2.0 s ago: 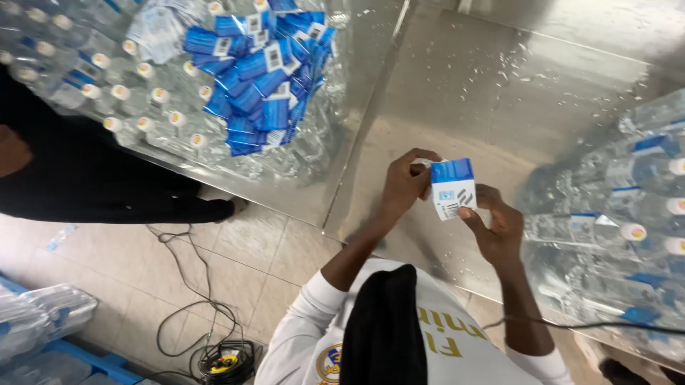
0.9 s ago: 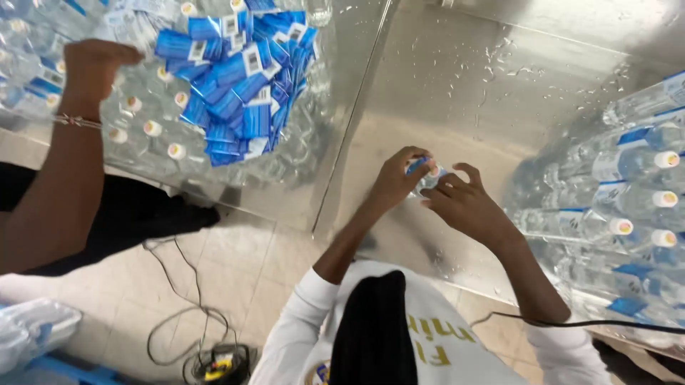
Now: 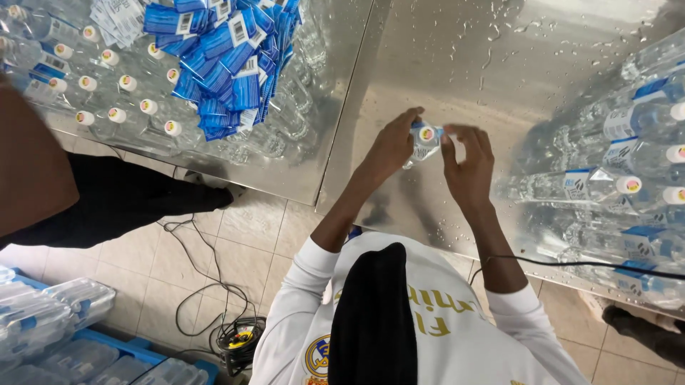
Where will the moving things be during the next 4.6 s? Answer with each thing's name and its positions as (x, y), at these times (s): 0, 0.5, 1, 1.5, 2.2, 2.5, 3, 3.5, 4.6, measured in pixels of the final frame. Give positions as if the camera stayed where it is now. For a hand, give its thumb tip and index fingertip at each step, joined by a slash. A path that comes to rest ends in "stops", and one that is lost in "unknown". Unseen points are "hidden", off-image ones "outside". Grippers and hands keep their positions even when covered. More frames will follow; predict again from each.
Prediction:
blue and white label sleeve: (426, 141) (426, 138) (423, 134) (428, 135) (423, 144) (423, 146) (413, 151) (419, 153) (439, 148)
clear water bottle with white cap: (422, 145) (424, 142) (425, 140) (428, 137) (426, 142) (425, 143) (422, 145) (427, 146) (448, 148)
left hand: (411, 134)/(424, 111) (410, 140)/(417, 106) (410, 130)/(413, 109) (412, 135)/(418, 116) (407, 139)/(412, 122) (407, 135)/(414, 116) (405, 144)/(401, 124) (405, 142)/(406, 125) (419, 142)/(413, 127)
right hand: (445, 137)/(444, 127) (441, 138)/(439, 120) (442, 139)/(441, 120) (445, 136)/(445, 118) (442, 147)/(447, 126) (430, 152)/(447, 126) (405, 179)/(431, 131) (410, 168)/(420, 147) (425, 161)/(463, 143)

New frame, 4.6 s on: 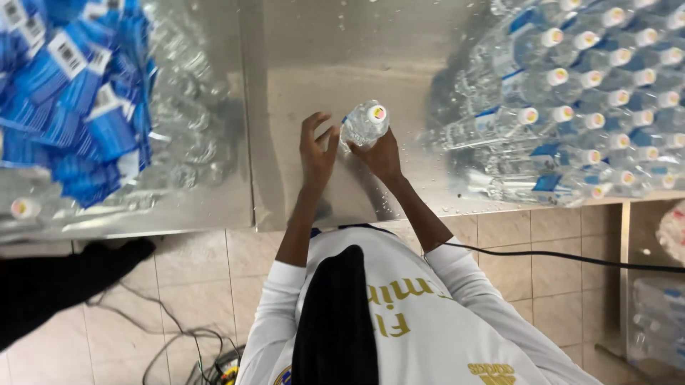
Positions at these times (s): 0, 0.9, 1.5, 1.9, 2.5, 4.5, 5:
pile of blue label sleeves: (75, 102) (75, 102) (88, 136) (82, 122) (55, 101) hidden hidden
left hand: (335, 129)/(324, 116) (227, 199)/(219, 185) (131, 176)/(152, 150) (91, 141)/(125, 119) (134, 147)/(123, 144) (307, 93)/(304, 59) (39, 31)/outside
right hand: (348, 144)/(376, 115) (268, 116)/(258, 89) unknown

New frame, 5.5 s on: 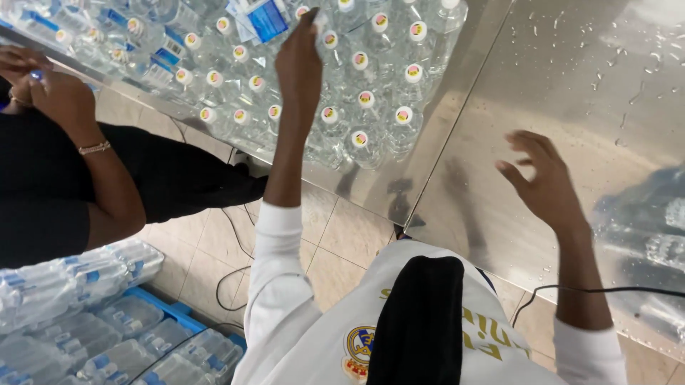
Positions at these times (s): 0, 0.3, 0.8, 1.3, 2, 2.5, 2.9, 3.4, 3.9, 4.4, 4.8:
blue and white label sleeve: (319, 24) (291, 43) (285, 81) (449, 153) (637, 281) (550, 277) (627, 271) (639, 272) (627, 270) (639, 270) (680, 233)
clear water bottle with white cap: (400, 135) (403, 133) (433, 144) (554, 196) (652, 250) (652, 250) (652, 250) (652, 250) (652, 250) (652, 250) (636, 255)
left hand: (301, 48)/(312, 11) (288, 55)/(291, 53) (288, 85)/(282, 65) (448, 156)/(439, 144) (630, 273)/(627, 261) (572, 241)/(579, 248) (615, 220)/(598, 251) (641, 273)/(641, 236) (610, 251)/(622, 235) (648, 251)/(645, 250) (681, 230)/(643, 214)
right hand: (500, 164)/(506, 137) (403, 160)/(426, 108) (421, 160)/(446, 126) (529, 203)/(578, 190) (665, 268)/(664, 250) (550, 264)/(555, 258) (610, 271)/(637, 252) (626, 274)/(640, 261) (648, 260)/(641, 259) (667, 273)/(679, 251) (684, 261)/outside

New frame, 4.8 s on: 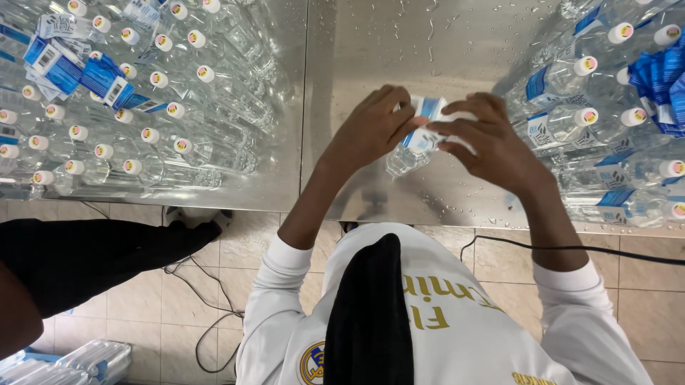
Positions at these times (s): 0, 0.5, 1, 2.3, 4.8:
blue and white label sleeve: (426, 124) (417, 151) (418, 151) (406, 155) hidden
left hand: (424, 122)/(407, 121) (409, 142)/(424, 127) (405, 148)/(411, 124) (398, 165)/(395, 140) (283, 199)/(281, 191)
right hand: (439, 145)/(432, 129) (420, 177)/(421, 172) (434, 151)/(438, 128) (441, 150)/(426, 137) outside

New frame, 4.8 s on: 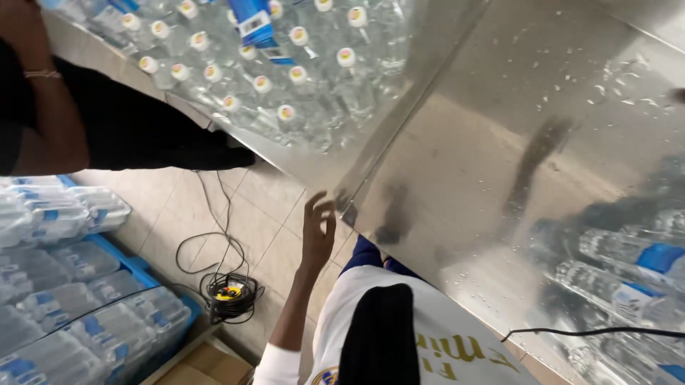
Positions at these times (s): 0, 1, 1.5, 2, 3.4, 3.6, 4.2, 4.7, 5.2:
blue and white label sleeve: hidden hidden (400, 126) (445, 283) (447, 263) (424, 274) (430, 257) (447, 269) (474, 232)
clear water bottle with white cap: hidden (412, 115) (443, 221) (437, 242) stops
left hand: (333, 213)/(335, 204) outside (373, 122)/(366, 101) (431, 237)/(446, 211) (437, 232)/(425, 262) (426, 230)/(400, 247) (413, 235)/(427, 230) (432, 241)/(457, 217) (455, 236)/(465, 218)
right hand: (573, 93)/(602, 34) (393, 130)/(430, 96) (421, 248)/(475, 208) (447, 259)/(460, 238) (458, 242)/(462, 248) (421, 265)/(446, 250) (443, 262)/(448, 253) (476, 266)/(472, 265) (490, 224)/(486, 224)

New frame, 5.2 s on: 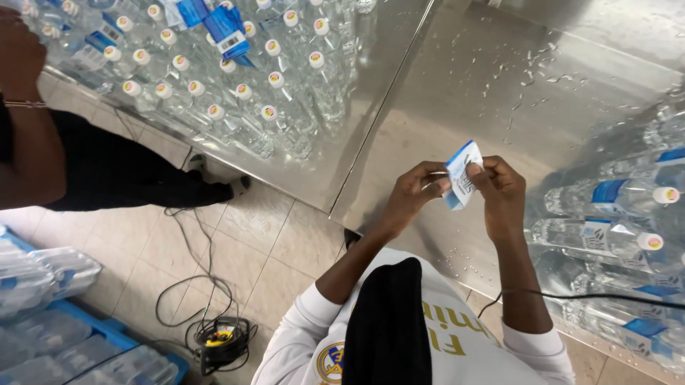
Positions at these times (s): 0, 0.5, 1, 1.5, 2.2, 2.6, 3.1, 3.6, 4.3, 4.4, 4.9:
blue and white label sleeve: (462, 175) (460, 179) (444, 171) (443, 166) (448, 176) (446, 176) (444, 177) (438, 180) (431, 181) stops
clear water bottle with white cap: (432, 190) (432, 190) (432, 190) (435, 179) (442, 183) stops
left hand: (447, 179)/(452, 165) (447, 169)/(450, 157) (429, 150)/(436, 144) (443, 167)/(451, 154) (440, 172)/(447, 158) (435, 174)/(442, 153) (434, 169)/(440, 151) (428, 172)/(436, 154) (417, 174)/(428, 164) (419, 179)/(424, 170) (422, 178)/(422, 175)
right hand: (474, 166)/(471, 168) (467, 180)/(468, 176) (449, 187)/(445, 191) (442, 198)/(442, 181) (449, 190)/(451, 181) (463, 180)/(465, 165) (464, 178)/(463, 163) (461, 180)/(473, 158) (460, 186)/(469, 167) (458, 187)/(467, 167) (457, 194)/(469, 170)

